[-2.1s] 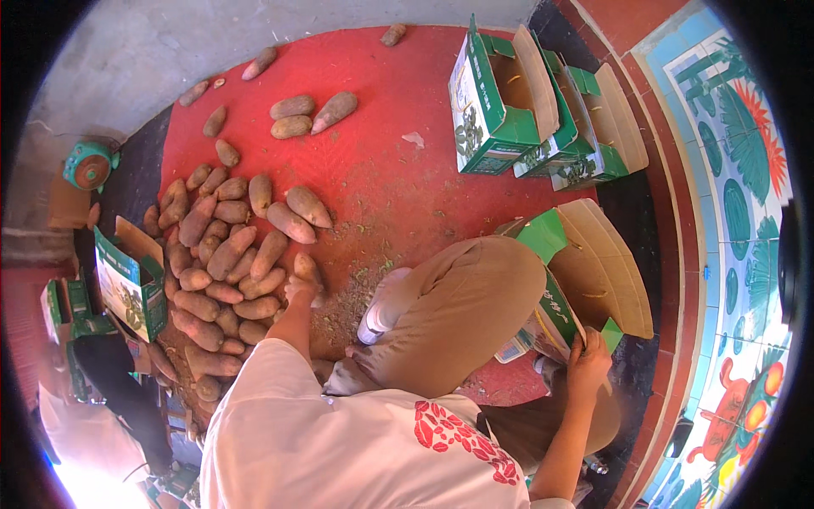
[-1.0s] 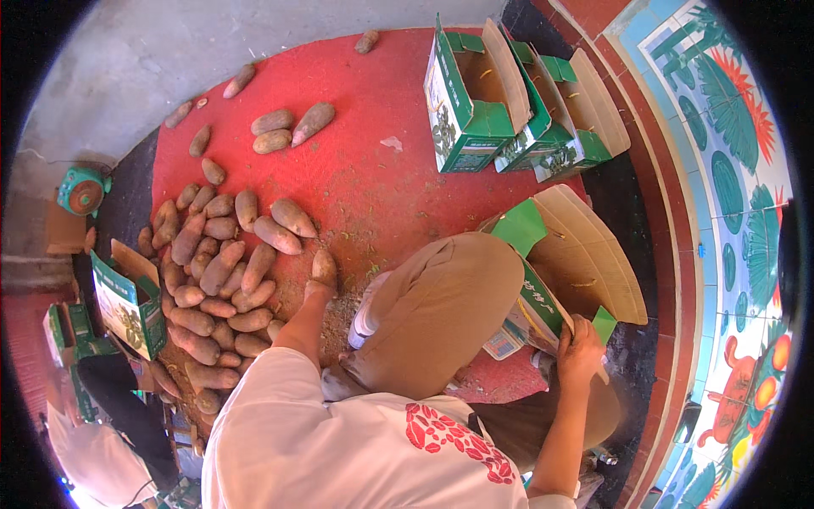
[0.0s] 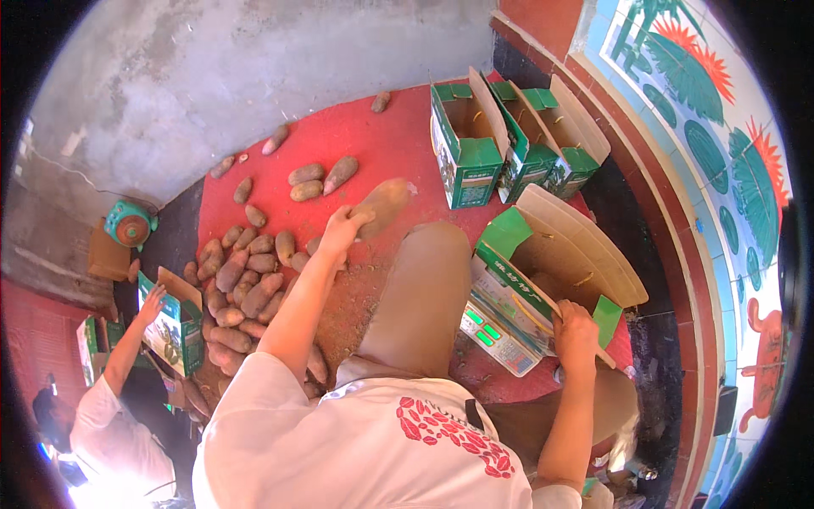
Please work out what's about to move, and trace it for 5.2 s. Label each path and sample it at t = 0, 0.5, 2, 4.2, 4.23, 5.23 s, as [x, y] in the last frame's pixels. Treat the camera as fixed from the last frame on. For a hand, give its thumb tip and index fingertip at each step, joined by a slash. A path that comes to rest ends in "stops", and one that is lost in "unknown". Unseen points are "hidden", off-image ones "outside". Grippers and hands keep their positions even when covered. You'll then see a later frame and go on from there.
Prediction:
large sweet potato: [380, 207] [544, 252] hidden hidden hidden hidden
large sweet potato: hidden hidden hidden [343, 268] [347, 260] [577, 287]
left hand: [374, 214]/[367, 213] [534, 254]/[531, 221] [375, 279]/[374, 276] [351, 283]/[330, 264] [355, 273]/[331, 253] [578, 292]/[570, 262]

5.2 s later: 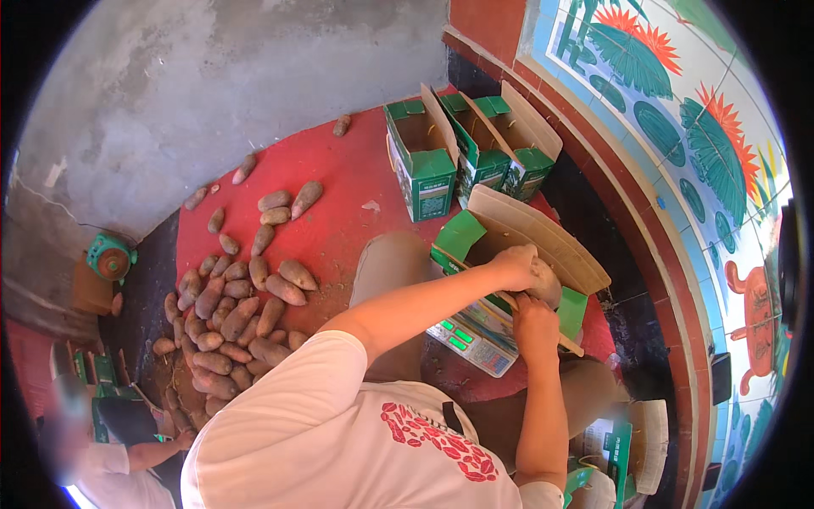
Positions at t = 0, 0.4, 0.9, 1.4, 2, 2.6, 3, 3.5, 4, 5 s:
large sweet potato: [539, 280] [533, 287] [525, 295] stops
long sweet potato: hidden hidden hidden hidden hidden [324, 295] [355, 208] [473, 254] [482, 266] [482, 266]
left hand: [540, 285]/[530, 258] [446, 216]/[447, 203] [360, 329]/[352, 318] [358, 358]/[362, 344] [347, 366]/[346, 360] [329, 302]/[310, 292] [356, 225]/[338, 214] [475, 266]/[487, 233] [431, 232]/[434, 211] [325, 369]/[325, 363]
right hand: [521, 309]/[523, 306] [525, 306]/[523, 299] [528, 311]/[528, 301] [533, 315]/[535, 307] [532, 314]/[534, 304] [521, 314]/[523, 312] [513, 324]/[511, 321] [510, 327]/[509, 322] [514, 322]/[513, 318] [591, 300]/[592, 300]

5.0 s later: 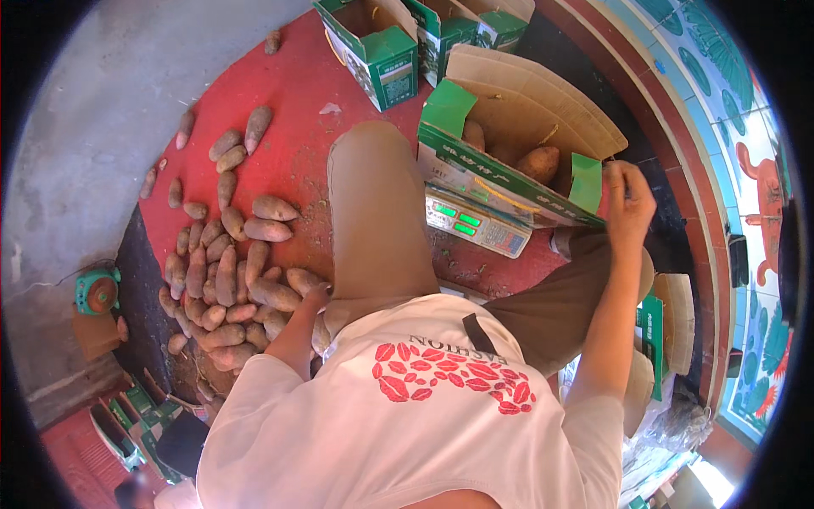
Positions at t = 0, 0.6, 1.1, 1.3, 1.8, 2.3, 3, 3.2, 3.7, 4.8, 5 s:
plump sweet potato: [305, 281] [305, 281] [305, 281] [305, 281] [305, 281] [344, 223] [314, 222] [312, 222] [290, 136] [495, 156] [495, 156]
left hand: [337, 293]/[335, 286] [357, 311]/[358, 304] [364, 308]/[369, 298] [356, 303]/[358, 292] [331, 269]/[321, 247] [365, 233]/[368, 215] [327, 226]/[305, 210] [323, 235]/[300, 220] [303, 152]/[273, 134] [422, 109]/[421, 97] [352, 104]/[353, 99]
right hand: [616, 173]/[617, 172] [657, 208]/[658, 209] [659, 213]/[660, 213] [654, 209]/[656, 208] [654, 208]/[656, 209] [652, 214]/[653, 214] [643, 209]/[645, 212] [639, 209]/[642, 211] [629, 205]/[631, 206] [625, 199]/[626, 202] [625, 199]/[626, 201]

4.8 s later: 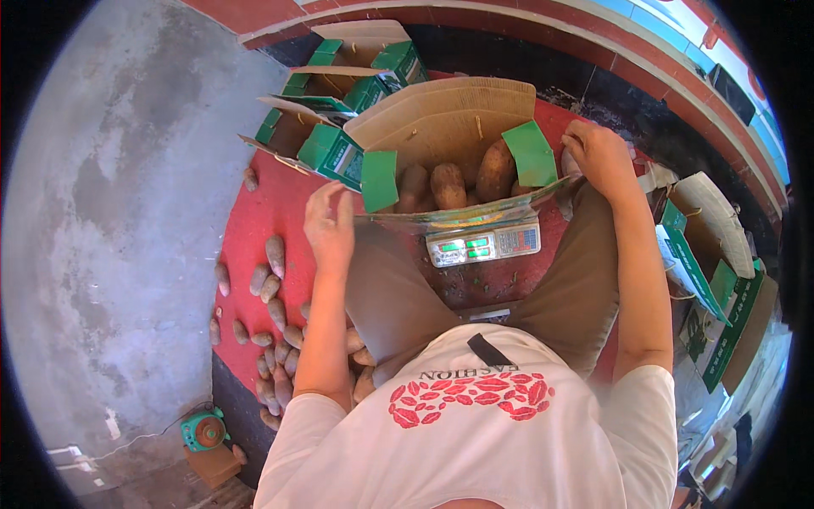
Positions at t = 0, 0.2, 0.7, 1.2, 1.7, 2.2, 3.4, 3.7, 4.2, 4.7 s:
green cardboard gift box: [700, 242] [700, 242] [700, 242] [700, 242] [700, 242] [700, 242] [700, 242] [696, 246] [674, 216] [641, 127]
left hand: [351, 198]/[344, 190] [308, 223]/[307, 217] [368, 335]/[366, 335] [392, 342]/[391, 341] [393, 339]/[393, 336] [374, 329]/[373, 323] [296, 267]/[298, 259] [296, 241]/[298, 232] [317, 200]/[316, 188] [335, 200]/[335, 190]
right hand: [570, 139]/[575, 140] [570, 138]/[575, 138] [564, 138]/[571, 136] [567, 136]/[575, 135] [568, 135]/[575, 133] [565, 131]/[571, 131] [685, 204]/[694, 198] [685, 263]/[693, 256] [690, 218]/[688, 221] [633, 147]/[634, 145]

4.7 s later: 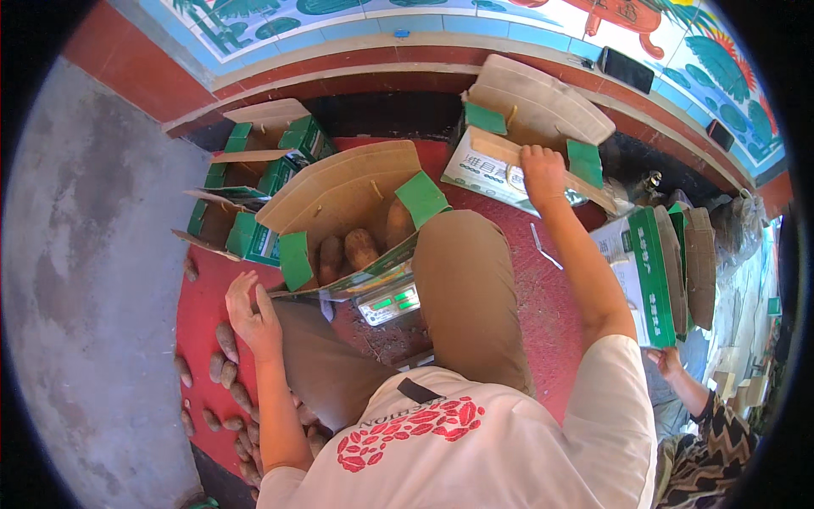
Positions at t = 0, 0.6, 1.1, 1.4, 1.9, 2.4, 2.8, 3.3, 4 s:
green cardboard gift box: [352, 223] [352, 223] [352, 223] [352, 223] [352, 223] [360, 228] [363, 220] [382, 210] [561, 297]
green cardboard gift box: [642, 276] [642, 276] [616, 262] [582, 254] [575, 215] [583, 209] stops
left hand: [260, 287]/[258, 277] [265, 289]/[262, 279] [269, 287]/[267, 281] [269, 284]/[267, 277] [276, 284]/[272, 278] [315, 287]/[304, 268] [319, 271]/[308, 267] [336, 262]/[325, 264] [522, 335]/[516, 336]
right hand: [531, 163]/[531, 161] [595, 211]/[609, 183] [607, 273]/[608, 267] [566, 280]/[562, 269] [580, 239]/[575, 228] [475, 181]/[476, 159] [381, 155]/[383, 143] [431, 162]/[432, 159] [632, 291]/[638, 294]

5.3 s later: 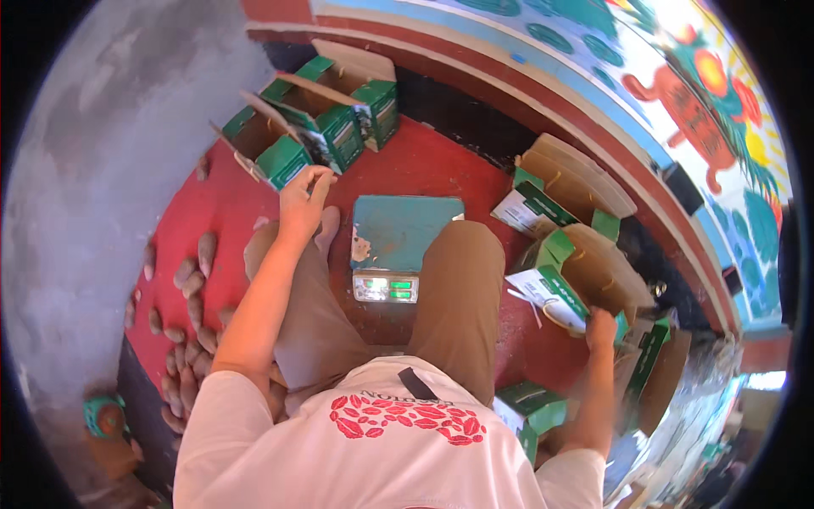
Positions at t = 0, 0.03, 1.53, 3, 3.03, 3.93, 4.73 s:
green cardboard gift box: [579, 282] [578, 283] [417, 201] [390, 200] stops
reddish sweet potato: hidden hidden [273, 373] [273, 373] [273, 373] [293, 377] [293, 379]
left hand: [329, 178]/[332, 176] [328, 177]/[330, 176] [309, 184]/[307, 177] [330, 177]/[330, 170] [317, 179]/[317, 173] [316, 384]/[291, 380] [323, 410]/[307, 399]
right hand: [594, 318]/[591, 315] [594, 318]/[592, 315] [448, 224]/[446, 215] [388, 230]/[383, 218] [388, 230]/[384, 217] [402, 225]/[407, 217] [395, 226]/[399, 218]

